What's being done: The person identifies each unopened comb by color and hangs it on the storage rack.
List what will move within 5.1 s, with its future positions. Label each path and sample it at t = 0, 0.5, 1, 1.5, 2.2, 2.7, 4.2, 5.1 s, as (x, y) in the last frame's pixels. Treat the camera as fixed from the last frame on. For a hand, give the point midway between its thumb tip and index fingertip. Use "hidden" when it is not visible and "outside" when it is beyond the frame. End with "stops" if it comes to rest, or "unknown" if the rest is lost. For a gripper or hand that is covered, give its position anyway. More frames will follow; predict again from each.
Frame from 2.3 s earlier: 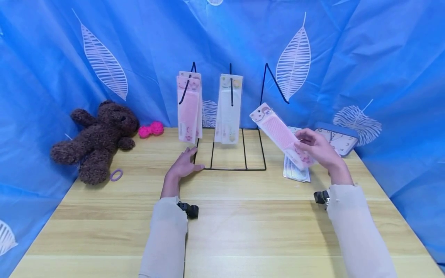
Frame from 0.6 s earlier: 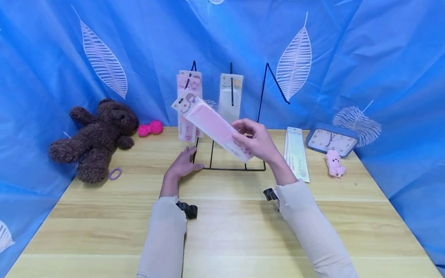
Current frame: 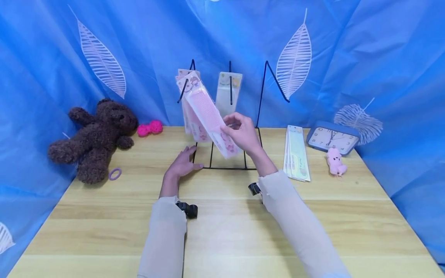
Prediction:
pink packaged comb: (210, 118) (203, 114) (188, 110) stops
pale green packaged comb: (298, 152) (298, 152) (298, 152) (298, 152) (298, 152) (297, 152) (280, 133) (265, 126)
right hand: (221, 124) (215, 122) (227, 127) (274, 136) (303, 139) (303, 148) (290, 131) (280, 130)

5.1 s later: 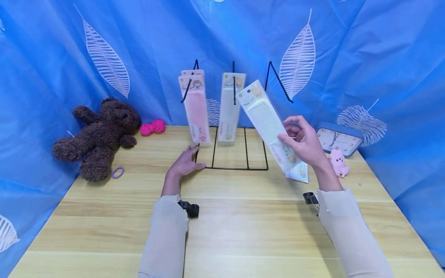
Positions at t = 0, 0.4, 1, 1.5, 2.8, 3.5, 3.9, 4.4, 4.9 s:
pale green packaged comb: (268, 126) (260, 133) (252, 121) (245, 114) (231, 112) stops
pale green packaged comb: (298, 157) (298, 157) (298, 157) (298, 157) (298, 157) (297, 154) (295, 149) (280, 136) (264, 132)
right hand: (283, 130) (276, 139) (265, 127) (255, 120) (305, 148) (308, 150) (304, 142) (290, 133) (278, 135)

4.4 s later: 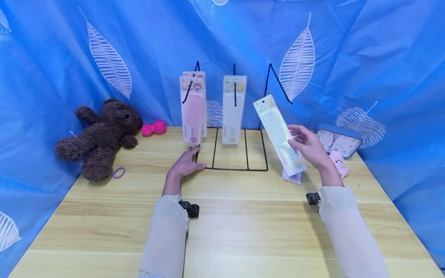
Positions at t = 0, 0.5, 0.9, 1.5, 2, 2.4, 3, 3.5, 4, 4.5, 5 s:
pale green packaged comb: (280, 135) (264, 131) (259, 128) (255, 117) (232, 117) stops
pink packaged comb: (293, 158) (293, 158) (293, 158) (293, 158) (293, 158) (293, 158) (293, 158) (295, 155) (295, 155) (289, 147) (272, 142)
right hand: (289, 134) (278, 135) (274, 131) (263, 121) (275, 133) (297, 148) (296, 154) (302, 153) (298, 154) (296, 147) (285, 149)

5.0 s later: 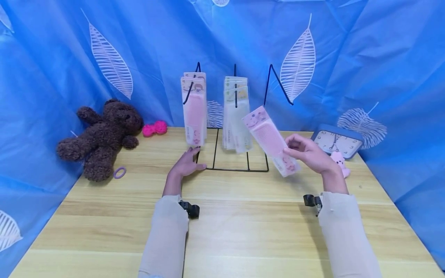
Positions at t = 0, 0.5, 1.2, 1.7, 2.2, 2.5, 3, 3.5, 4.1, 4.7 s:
pink packaged comb: (272, 142) (231, 139) (210, 130) (212, 125) (204, 116) (200, 115) (194, 113) stops
right hand: (285, 149) (245, 148) (227, 138) (222, 132) (213, 126) (209, 124) (214, 135) (259, 137) (283, 136) (289, 137)

